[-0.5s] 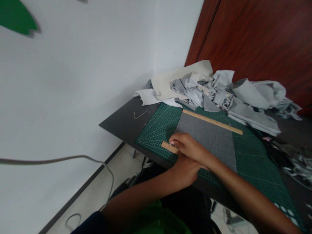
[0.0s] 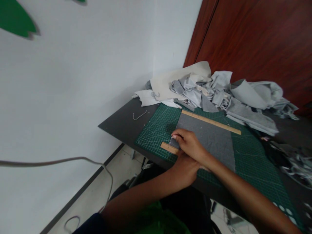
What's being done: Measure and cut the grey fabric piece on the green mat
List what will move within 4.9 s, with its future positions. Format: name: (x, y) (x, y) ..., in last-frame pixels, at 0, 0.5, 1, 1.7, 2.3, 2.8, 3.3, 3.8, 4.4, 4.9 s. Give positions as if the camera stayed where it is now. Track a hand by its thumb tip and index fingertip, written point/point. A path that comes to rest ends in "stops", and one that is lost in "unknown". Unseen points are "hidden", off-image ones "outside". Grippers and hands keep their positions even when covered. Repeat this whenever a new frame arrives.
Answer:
small pink tailor's chalk: (174, 137) (177, 132) (198, 153) (244, 161) (241, 170) (221, 169) (237, 167) (262, 172) outside outside
left hand: (197, 165)/(205, 161) (196, 165)/(207, 160) (200, 161)/(203, 154) (196, 158)/(196, 159) (196, 158)/(197, 159) (195, 157)/(197, 160) (196, 161)/(198, 165) (198, 158)/(199, 163) stops
right hand: (174, 135)/(171, 139) (179, 132)/(174, 134) (199, 154)/(192, 148) (243, 161)/(240, 157) (241, 171)/(235, 168) (225, 171)/(219, 172) (236, 169)/(233, 167) (260, 172)/(257, 172) outside outside

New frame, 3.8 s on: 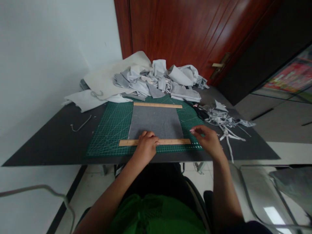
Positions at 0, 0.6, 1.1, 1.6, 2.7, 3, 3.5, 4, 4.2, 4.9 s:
small pink tailor's chalk: (193, 131) (233, 123) (226, 122) (191, 137) (189, 143) (189, 142) (189, 143) (188, 142) (188, 142) (196, 135)
right hand: (192, 131)/(191, 132) (233, 121)/(232, 122) (227, 121)/(227, 122) (191, 137)/(189, 140) (189, 142)/(188, 144) (190, 142)/(188, 144) (190, 142)/(188, 144) (189, 142)/(188, 143) (189, 142)/(187, 144) (196, 135)/(194, 135)

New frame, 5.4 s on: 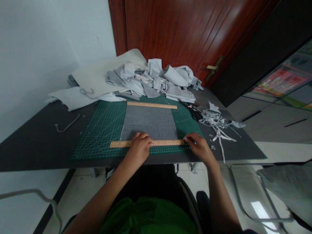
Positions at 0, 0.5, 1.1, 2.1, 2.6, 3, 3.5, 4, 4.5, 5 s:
small pink tailor's chalk: (185, 139) (182, 144) (182, 143) (181, 141) (190, 135) (181, 142) (177, 145) (176, 146) (175, 146) hidden
right hand: (186, 139)/(184, 140) (182, 143)/(181, 145) (183, 143)/(182, 145) (182, 142)/(179, 143) (189, 134)/(189, 135) (182, 142)/(179, 144) (179, 146)/(174, 147) (178, 147)/(174, 148) (178, 146)/(175, 148) (178, 148)/(171, 148)

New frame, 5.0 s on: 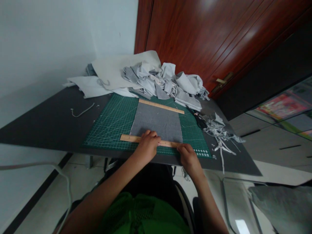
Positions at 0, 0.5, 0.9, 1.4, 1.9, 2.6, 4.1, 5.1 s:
right hand: (183, 151)/(175, 150) (189, 152)/(183, 151) (183, 151)/(178, 151) (188, 151)/(182, 151) (186, 150)/(182, 151) (182, 149)/(178, 150) (171, 147)/(168, 150) (164, 147)/(159, 147)

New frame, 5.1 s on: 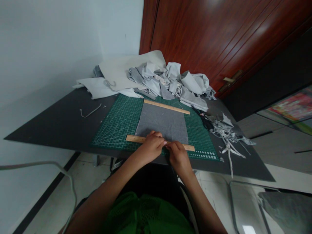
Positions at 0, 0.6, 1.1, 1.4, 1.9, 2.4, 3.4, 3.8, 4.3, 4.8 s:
left hand: (165, 141)/(163, 148) (163, 132)/(167, 142) (155, 129)/(165, 133) (154, 129)/(164, 133) (153, 129)/(165, 132) (151, 128)/(163, 131) (159, 133)/(166, 141) (162, 134)/(166, 143) (172, 145)/(167, 146) (179, 162)/(170, 144)
right hand: (170, 148)/(164, 148) (167, 148)/(160, 148) (162, 146)/(157, 147) (161, 146)/(157, 147) (159, 146)/(153, 146) (157, 146)/(149, 143) (184, 153)/(174, 151) (188, 151)/(182, 152) (179, 154)/(174, 152) (179, 154)/(177, 156)

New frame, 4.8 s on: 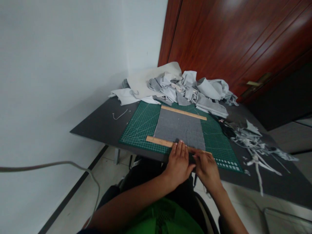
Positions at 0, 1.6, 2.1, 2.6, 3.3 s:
small pink tailor's chalk: hidden (153, 209) (160, 155) (163, 144) (157, 142)
left hand: (195, 165)/(186, 146) (188, 158)/(188, 148) unknown
right hand: (196, 157)/(193, 159) (157, 211)/(150, 210) (162, 155)/(158, 156) (164, 143)/(162, 146) (160, 142)/(156, 145)

